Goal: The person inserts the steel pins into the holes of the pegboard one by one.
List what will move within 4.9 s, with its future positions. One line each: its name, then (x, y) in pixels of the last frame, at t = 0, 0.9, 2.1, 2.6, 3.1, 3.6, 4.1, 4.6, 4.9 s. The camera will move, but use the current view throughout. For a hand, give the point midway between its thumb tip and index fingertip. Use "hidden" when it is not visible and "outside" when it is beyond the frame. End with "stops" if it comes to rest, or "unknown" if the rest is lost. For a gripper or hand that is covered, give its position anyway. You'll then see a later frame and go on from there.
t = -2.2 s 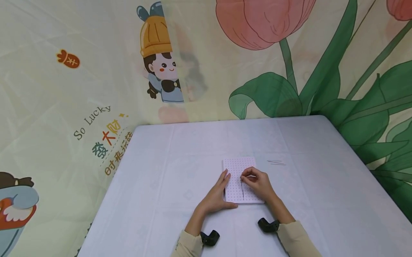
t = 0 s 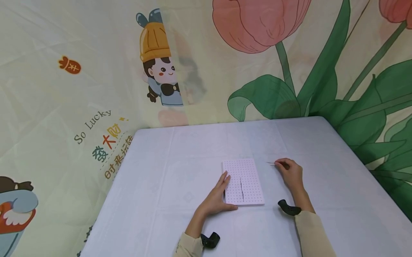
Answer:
thin steel pin: hidden (276, 166) (243, 174) (240, 178) stops
right hand: (275, 162) (275, 168) (242, 173) (239, 177) (239, 178) (245, 173) (274, 161) (274, 163) (274, 165)

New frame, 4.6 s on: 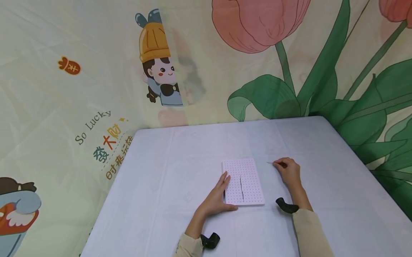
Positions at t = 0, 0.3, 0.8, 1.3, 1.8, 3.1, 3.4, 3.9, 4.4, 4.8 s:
thin steel pin: (275, 164) (274, 165) (274, 164) (259, 160) (245, 168) (239, 176) stops
right hand: (274, 163) (274, 165) (274, 163) (260, 161) (246, 167) (238, 175) (240, 172) (272, 156) (272, 160) (272, 165)

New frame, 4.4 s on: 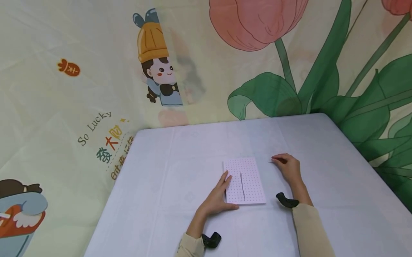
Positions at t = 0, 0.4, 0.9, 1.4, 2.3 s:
thin steel pin: (275, 161) (274, 163) (268, 159) (242, 169) (240, 172)
right hand: (273, 159) (273, 164) (266, 160) (244, 166) (239, 171)

